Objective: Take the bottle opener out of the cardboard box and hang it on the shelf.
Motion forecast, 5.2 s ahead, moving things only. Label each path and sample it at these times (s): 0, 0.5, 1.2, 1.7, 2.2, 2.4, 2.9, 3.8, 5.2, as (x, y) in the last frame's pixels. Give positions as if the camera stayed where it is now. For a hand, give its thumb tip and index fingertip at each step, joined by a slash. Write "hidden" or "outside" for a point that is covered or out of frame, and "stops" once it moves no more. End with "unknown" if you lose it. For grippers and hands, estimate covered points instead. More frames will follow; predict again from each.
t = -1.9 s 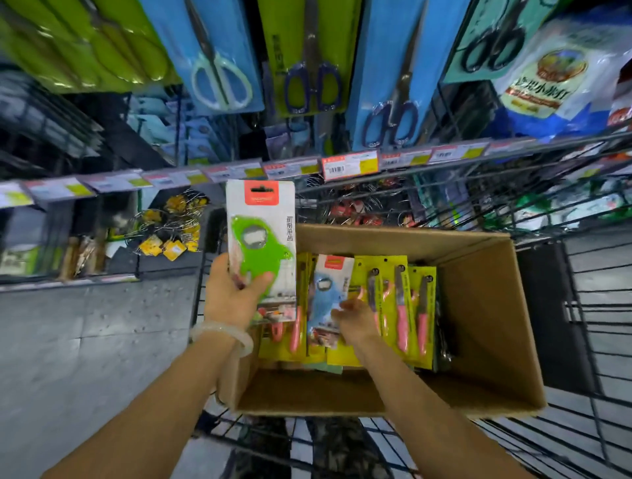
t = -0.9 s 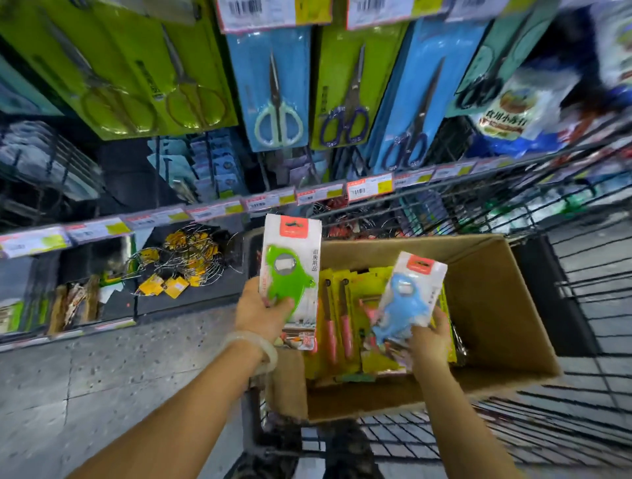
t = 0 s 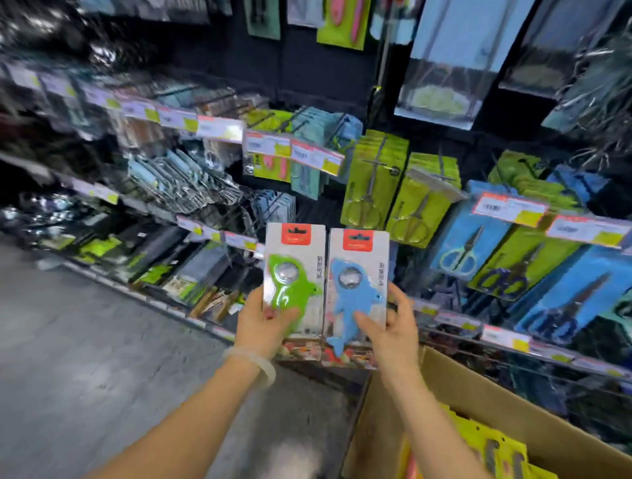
green dolphin bottle opener pack: (294, 290) (110, 209) outside outside outside outside outside outside outside
blue dolphin bottle opener pack: (357, 296) (184, 210) (89, 76) outside outside outside outside outside hidden
left hand: (297, 307)/(288, 291) (117, 229)/(105, 215) (7, 86)/outside (25, 4)/outside outside outside outside outside outside
right hand: (356, 315)/(380, 284) (181, 231)/(209, 198) (87, 96)/(112, 58) (94, 16)/outside outside outside outside outside outside

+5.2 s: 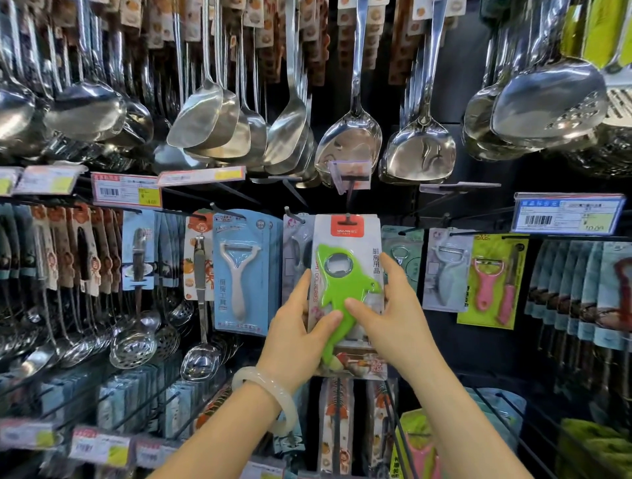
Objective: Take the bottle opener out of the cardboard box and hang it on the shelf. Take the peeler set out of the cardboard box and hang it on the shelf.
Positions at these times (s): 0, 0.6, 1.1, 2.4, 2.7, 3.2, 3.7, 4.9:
green dolphin bottle opener pack: (348, 295) (340, 277) stops
left hand: (336, 313)/(312, 262) (332, 390)/(304, 342) outside unknown
right hand: (345, 299)/(374, 247) (349, 370)/(371, 320) outside unknown

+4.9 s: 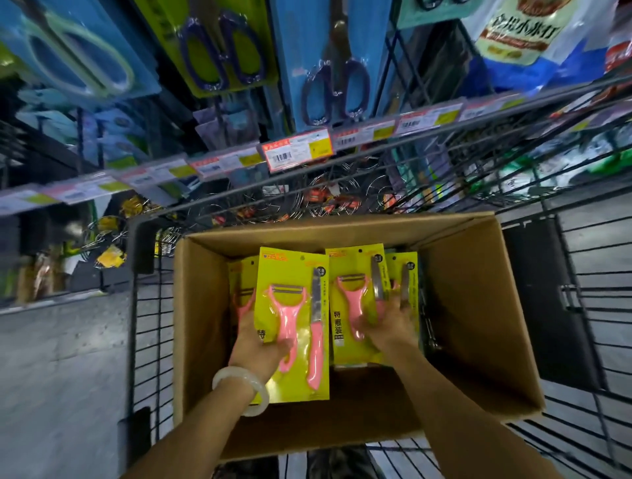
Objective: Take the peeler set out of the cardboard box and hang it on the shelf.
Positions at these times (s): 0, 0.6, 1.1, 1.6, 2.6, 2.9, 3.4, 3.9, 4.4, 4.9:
pink peeler and knife set on yellow card: (293, 324) (288, 322) outside hidden hidden hidden hidden hidden hidden hidden
pink peeler and knife set on yellow card: (358, 304) (363, 314) (81, 399) hidden hidden hidden hidden hidden hidden hidden
left hand: (290, 345)/(263, 308) (284, 353)/(255, 314) outside unknown
right hand: (352, 323)/(397, 290) (374, 334)/(385, 322) (109, 420)/(99, 424) unknown

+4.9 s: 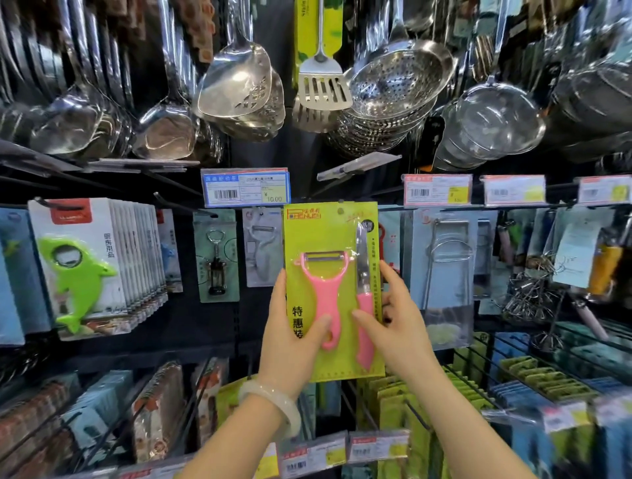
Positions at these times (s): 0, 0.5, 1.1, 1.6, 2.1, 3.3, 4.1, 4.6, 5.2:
pink peeler and knife set on yellow card: (333, 290) (335, 281) (324, 267) (339, 313) stops
left hand: (328, 315)/(288, 264) (331, 301)/(288, 253) (335, 319)/(290, 276) (410, 457)/(394, 400) outside outside outside outside outside
right hand: (351, 309)/(376, 257) (353, 293)/(377, 244) (342, 303)/(365, 255) (434, 461)/(438, 409) outside outside outside outside outside

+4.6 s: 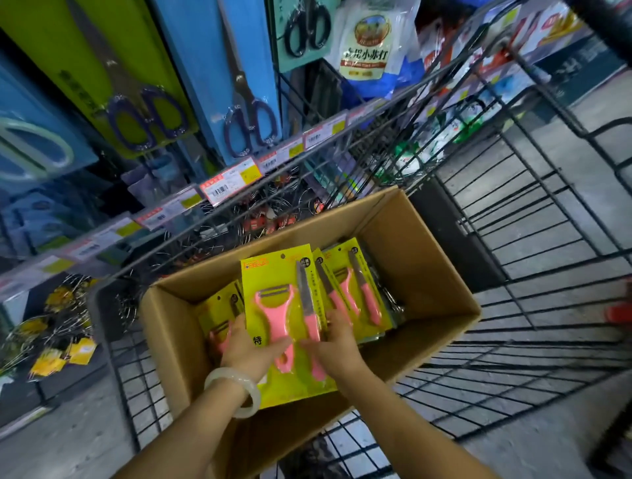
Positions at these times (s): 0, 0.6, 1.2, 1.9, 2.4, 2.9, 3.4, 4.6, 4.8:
pink peeler and knife set on yellow card: (288, 324) (180, 316) (152, 311) (178, 332) outside hidden hidden hidden hidden
pink peeler and knife set on yellow card: (331, 291) (331, 291) (320, 300) (322, 311) (59, 427) hidden hidden hidden hidden
left hand: (299, 339)/(252, 313) (204, 338)/(164, 313) (170, 328)/(130, 318) (187, 351)/(153, 328) outside unknown
right hand: (301, 343)/(319, 306) (292, 325)/(303, 310) (290, 333)/(299, 302) (332, 310)/(343, 290) (84, 428)/(67, 410) unknown

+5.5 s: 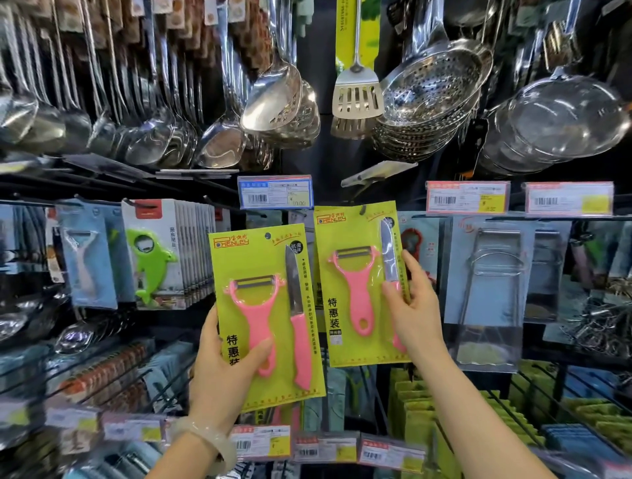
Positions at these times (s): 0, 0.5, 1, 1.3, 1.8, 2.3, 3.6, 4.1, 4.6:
pink peeler and knife set on yellow card: (266, 316) (287, 321) (376, 291) (386, 287) (381, 282) (351, 260) (360, 271) (360, 271) hidden
pink peeler and knife set on yellow card: (362, 283) (352, 272) hidden hidden hidden hidden hidden hidden hidden
left hand: (276, 336)/(222, 290) (295, 342)/(249, 295) (359, 312)/(315, 262) (361, 306)/(317, 259) (354, 304)/(310, 264) (342, 293)/(313, 255) outside/(355, 426) outside outside
right hand: (382, 280)/(400, 246) (361, 284)/(391, 255) (374, 293)/(396, 242) (376, 283)/(396, 233) (369, 290)/(388, 240) (357, 292)/(372, 248) (427, 477)/(411, 424) outside unknown

